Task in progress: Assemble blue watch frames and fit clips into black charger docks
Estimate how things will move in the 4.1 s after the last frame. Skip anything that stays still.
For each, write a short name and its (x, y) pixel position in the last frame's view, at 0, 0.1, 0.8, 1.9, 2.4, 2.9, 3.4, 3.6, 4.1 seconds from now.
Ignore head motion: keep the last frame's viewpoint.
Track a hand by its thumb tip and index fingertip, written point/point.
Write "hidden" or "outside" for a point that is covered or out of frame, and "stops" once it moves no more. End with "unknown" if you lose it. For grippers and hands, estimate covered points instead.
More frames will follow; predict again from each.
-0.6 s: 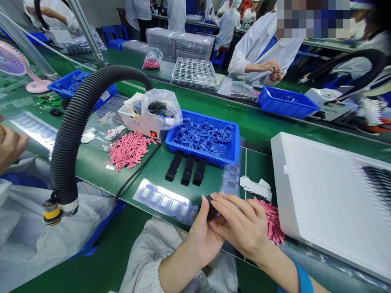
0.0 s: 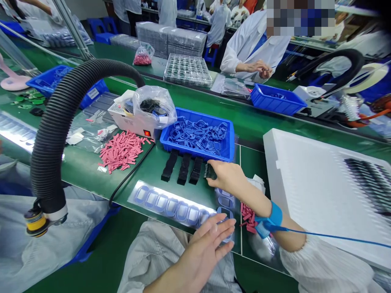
short stack of black parts: (210, 172) (210, 172) (210, 169) (230, 166) stops
long stack of black parts: hidden hidden hidden outside (388, 209) (378, 215) outside (384, 219) (349, 196)
left hand: (215, 226)/(224, 215) (215, 226)/(223, 215) (215, 223)/(223, 219) outside outside (380, 187)/outside (388, 187)/outside (369, 184)/outside (328, 172)/(354, 176)
right hand: (210, 177)/(209, 164) (210, 178)/(209, 164) (214, 175)/(219, 178) outside outside outside/(385, 194) outside outside/(386, 194) outside/(386, 183)

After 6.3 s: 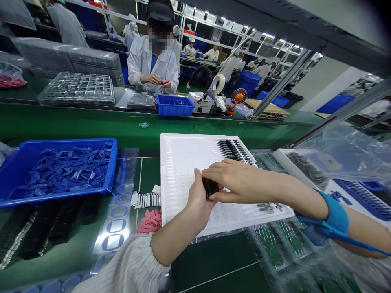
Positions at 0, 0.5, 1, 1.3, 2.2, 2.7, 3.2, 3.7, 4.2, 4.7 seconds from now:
long stack of black parts: (211, 187) (214, 190) (221, 191) (221, 192) (220, 195) (219, 200) (223, 206) (206, 187) (202, 188) (202, 189)
left hand: (198, 168)/(216, 173) (199, 170)/(220, 179) (202, 167)/(230, 178) (205, 169)/(229, 178) (206, 171)/(235, 180) (232, 194)/(238, 191) (218, 185)/(237, 189) (203, 169)/(214, 176) (200, 169)/(209, 181) (201, 169)/(210, 182)
right hand: (210, 197)/(205, 186) (218, 198)/(216, 190) (217, 204)/(217, 191) (218, 208)/(220, 190) (213, 204)/(207, 190) (214, 208)/(206, 194) (213, 209)/(206, 191) (225, 162)/(222, 153) (234, 158)/(231, 156) (232, 158)/(230, 157)

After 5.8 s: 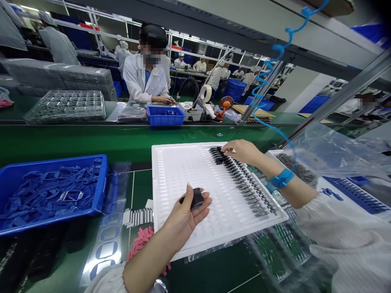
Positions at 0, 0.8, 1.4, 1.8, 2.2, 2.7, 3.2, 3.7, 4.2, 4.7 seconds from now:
left hand: (191, 183)/(201, 190) (191, 183)/(201, 191) (195, 182)/(206, 188) (195, 184)/(205, 190) (193, 182)/(208, 189) (199, 189)/(209, 189) (191, 188)/(197, 190) (192, 185)/(199, 188) (194, 183)/(201, 185) (198, 191)/(203, 190)
right hand: (222, 155)/(218, 154) (222, 162)/(221, 160) (210, 189)/(205, 187) (204, 200)/(193, 188) (195, 214)/(197, 198) (191, 216)/(188, 203) (222, 156)/(219, 157) (216, 157)/(218, 155) (214, 173)/(212, 168) (205, 196)/(198, 192)

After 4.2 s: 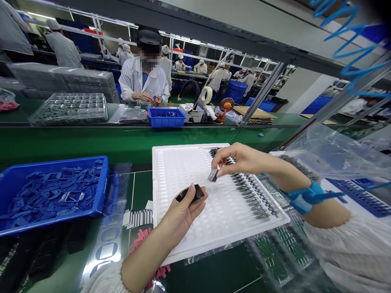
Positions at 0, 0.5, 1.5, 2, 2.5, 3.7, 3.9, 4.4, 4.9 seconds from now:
long stack of black parts: (191, 194) (196, 199) (150, 236) (96, 292) (103, 290) (97, 268) (96, 267) (100, 264) (89, 269)
left hand: (193, 184)/(200, 187) (197, 192)/(202, 191) (109, 260)/(135, 241) outside outside outside/(60, 273) outside/(57, 276) outside outside
right hand: (214, 174)/(212, 169) (203, 197)/(197, 193) (121, 279)/(96, 241) outside outside outside/(57, 275) outside/(56, 270) outside/(57, 269) outside/(63, 268)

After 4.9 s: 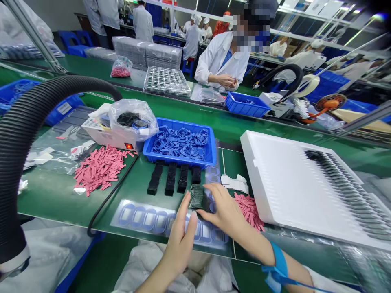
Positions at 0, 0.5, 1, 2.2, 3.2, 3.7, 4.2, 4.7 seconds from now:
small stack of black parts: hidden hidden hidden hidden (327, 149) (314, 148) (313, 148) (321, 146)
left hand: (194, 212)/(190, 194) (199, 203)/(192, 188) (201, 197)/(193, 182) (196, 186)/(190, 175) unknown
right hand: (201, 206)/(201, 187) (203, 207)/(203, 189) (199, 206)/(201, 186) (216, 190)/(210, 175) (334, 150)/(332, 146) (313, 148)/(312, 142) (313, 150)/(311, 145) (320, 144)/(316, 139)

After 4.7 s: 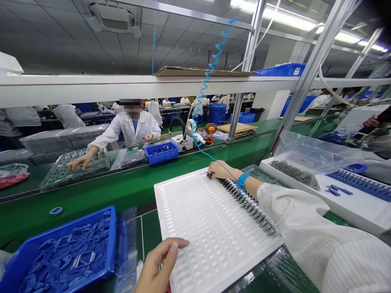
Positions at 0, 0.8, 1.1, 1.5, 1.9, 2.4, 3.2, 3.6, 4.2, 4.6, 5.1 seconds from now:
small stack of black parts: (210, 175) (182, 221) (178, 224) (180, 230) outside outside outside outside outside outside outside
right hand: (208, 175)/(206, 171) (207, 174)/(205, 170) (206, 176)/(204, 172) (188, 211)/(182, 211) outside outside outside outside unknown

